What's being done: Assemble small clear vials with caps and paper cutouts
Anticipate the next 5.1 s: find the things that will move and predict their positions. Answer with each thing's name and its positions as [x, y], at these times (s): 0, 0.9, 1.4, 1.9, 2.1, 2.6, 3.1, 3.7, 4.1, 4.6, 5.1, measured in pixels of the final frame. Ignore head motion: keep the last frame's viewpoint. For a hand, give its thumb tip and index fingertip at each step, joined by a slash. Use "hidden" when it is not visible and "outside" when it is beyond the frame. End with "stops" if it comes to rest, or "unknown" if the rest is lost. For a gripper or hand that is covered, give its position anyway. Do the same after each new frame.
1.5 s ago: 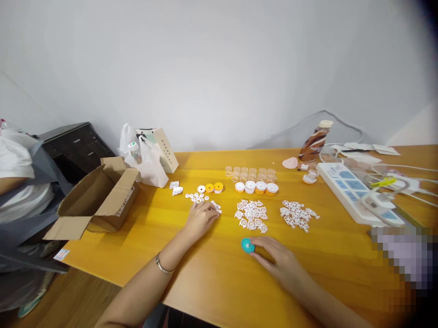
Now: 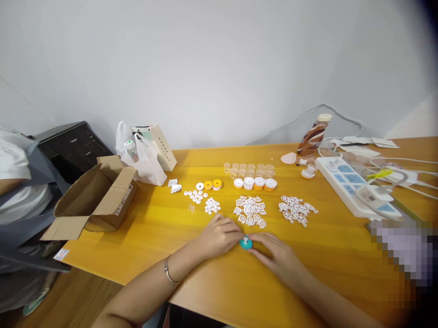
teal round base cap: [246, 243] [247, 245] [246, 245] [247, 244] [248, 240] [253, 236] [249, 237] [251, 236] [255, 235] [255, 238] [255, 239]
small white disc: [246, 240] [246, 240] [246, 241] [248, 237] [249, 236] [252, 231] [249, 233] [250, 232] [254, 230] [253, 233] [253, 234]
left hand: [241, 239]/[246, 237] [239, 243]/[245, 241] [243, 247]/[246, 242] [245, 241]/[247, 241] [245, 239]/[247, 237] [228, 214]/[233, 209] [214, 205]/[215, 202] [213, 203]/[214, 204] [230, 220]/[237, 217] [248, 255]/[245, 258] [248, 258]/[243, 261]
right hand: [253, 248]/[248, 241] [252, 247]/[243, 242] [253, 247]/[243, 246] [251, 247]/[244, 242] [249, 249]/[243, 233] [256, 244]/[252, 231] [253, 245]/[247, 231] [255, 244]/[248, 230] [260, 242]/[252, 225] [258, 248]/[251, 231] [259, 249]/[253, 231]

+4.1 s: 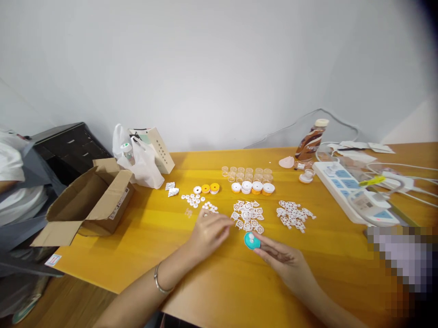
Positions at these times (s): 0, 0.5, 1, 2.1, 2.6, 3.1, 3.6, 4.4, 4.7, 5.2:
left hand: [227, 225]/[234, 223] [244, 263]/[242, 266] [245, 265]/[239, 269] [243, 240]/[242, 238] [251, 249]/[244, 244] [253, 250]/[244, 248] [251, 252]/[245, 248] [236, 201]/[238, 197] [241, 190]/[242, 179] [238, 190]/[237, 178]

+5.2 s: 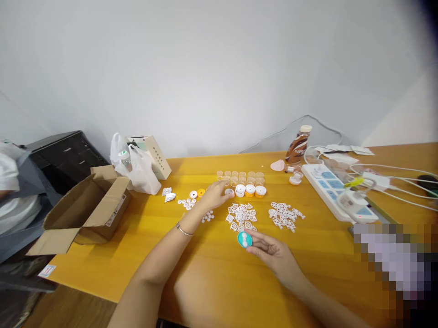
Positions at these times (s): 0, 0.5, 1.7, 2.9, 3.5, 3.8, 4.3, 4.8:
white round lid: [229, 192] [229, 191] [245, 237] [243, 243] [243, 254] stops
left hand: [231, 193]/[231, 182] [228, 192]/[231, 184] [248, 246]/[254, 230] [248, 257]/[251, 236] [245, 263]/[248, 252] [246, 276]/[244, 236] [235, 289]/[235, 245] [235, 288]/[234, 245]
right hand: [247, 248]/[242, 229] [251, 245]/[247, 228] [251, 246]/[247, 227] [250, 249]/[250, 238] [249, 257]/[247, 255] [256, 257]/[251, 249] [263, 276]/[250, 250] unknown

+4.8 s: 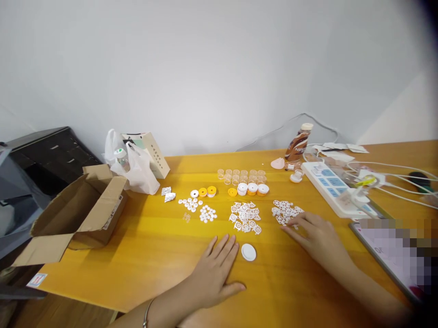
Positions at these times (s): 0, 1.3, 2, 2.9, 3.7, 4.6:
white paper cutout: hidden [272, 217] [255, 227] [257, 231] [255, 239] [255, 233]
white paper cutout: hidden hidden [235, 217] [247, 225] [252, 238] [253, 230]
left hand: [243, 289]/[241, 245] [240, 278]/[239, 246] [237, 218]/[235, 218] [244, 225]/[248, 223] [250, 243]/[261, 229] [253, 238]/[251, 223]

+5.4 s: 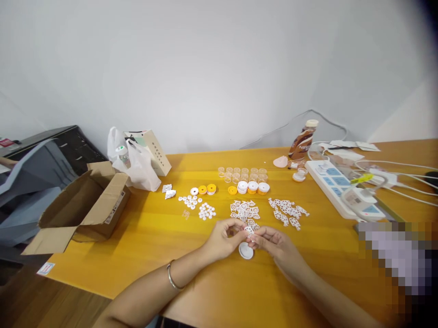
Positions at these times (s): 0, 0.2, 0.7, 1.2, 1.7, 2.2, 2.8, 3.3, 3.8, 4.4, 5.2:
white paper cutout: [250, 233] [251, 226] [249, 228] [251, 228] [251, 227] [248, 228] [246, 234] [245, 235] [246, 233] [247, 228] [244, 243]
white paper cutout: [248, 231] [249, 225] [247, 225] [237, 224] hidden hidden hidden hidden hidden hidden hidden
white paper cutout: hidden hidden hidden hidden [237, 220] [237, 227] [243, 231] [243, 233] [243, 231] [245, 226] [243, 242]
left hand: [250, 231]/[248, 230] [252, 234]/[249, 225] [246, 227]/[248, 218] [238, 228]/[240, 218] [235, 227]/[241, 222] [243, 235]/[239, 223] [246, 239]/[245, 229] [245, 239]/[249, 232] [246, 237]/[251, 230] [249, 230]/[246, 226] [245, 245]/[245, 242]
right hand: [251, 235]/[252, 239] [253, 234]/[252, 235] [251, 235]/[254, 229] [253, 232]/[255, 227] [253, 231]/[255, 226] [251, 236]/[250, 228] [248, 240]/[245, 234] [249, 240]/[246, 236] [249, 238]/[248, 231] [251, 231]/[250, 231] [245, 257]/[244, 249]

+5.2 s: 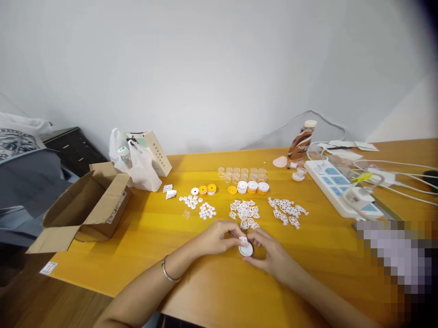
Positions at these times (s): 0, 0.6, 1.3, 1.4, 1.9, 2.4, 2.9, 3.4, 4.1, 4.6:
teal round base cap: hidden hidden hidden hidden hidden hidden [245, 226] [242, 221] [245, 222] [244, 217]
white round lid: [246, 250] [246, 250] [246, 249] [247, 248] [249, 240] [251, 231] [248, 221] [245, 216] [247, 216] [247, 212]
white paper cutout: [244, 241] [245, 244] [245, 245] [246, 244] [247, 236] [248, 226] [246, 212] [243, 206] [245, 206] [245, 201]
white paper cutout: [243, 241] [244, 244] [244, 244] [245, 243] [247, 235] [248, 225] [246, 211] [243, 205] [244, 205] [244, 200]
clear plastic vial: [221, 172] [221, 172] [221, 172] [221, 172] [221, 172] [220, 166] [241, 196] [241, 199] [245, 202] [245, 197]
left hand: [245, 243]/[245, 241] [247, 248]/[248, 247] [246, 251]/[247, 247] [247, 252]/[250, 243] [218, 172]/[221, 163] [220, 166]/[219, 161] [244, 205]/[247, 189] [243, 209]/[246, 192] [244, 211]/[251, 194] [246, 204]/[253, 187]
right hand: [245, 255]/[244, 248] [245, 253]/[245, 247] [245, 253]/[244, 248] [246, 252]/[245, 247] [246, 249]/[245, 235] [251, 238]/[245, 225] [246, 227]/[237, 214] [242, 220]/[235, 211] [244, 221]/[235, 214] [243, 215]/[236, 206]

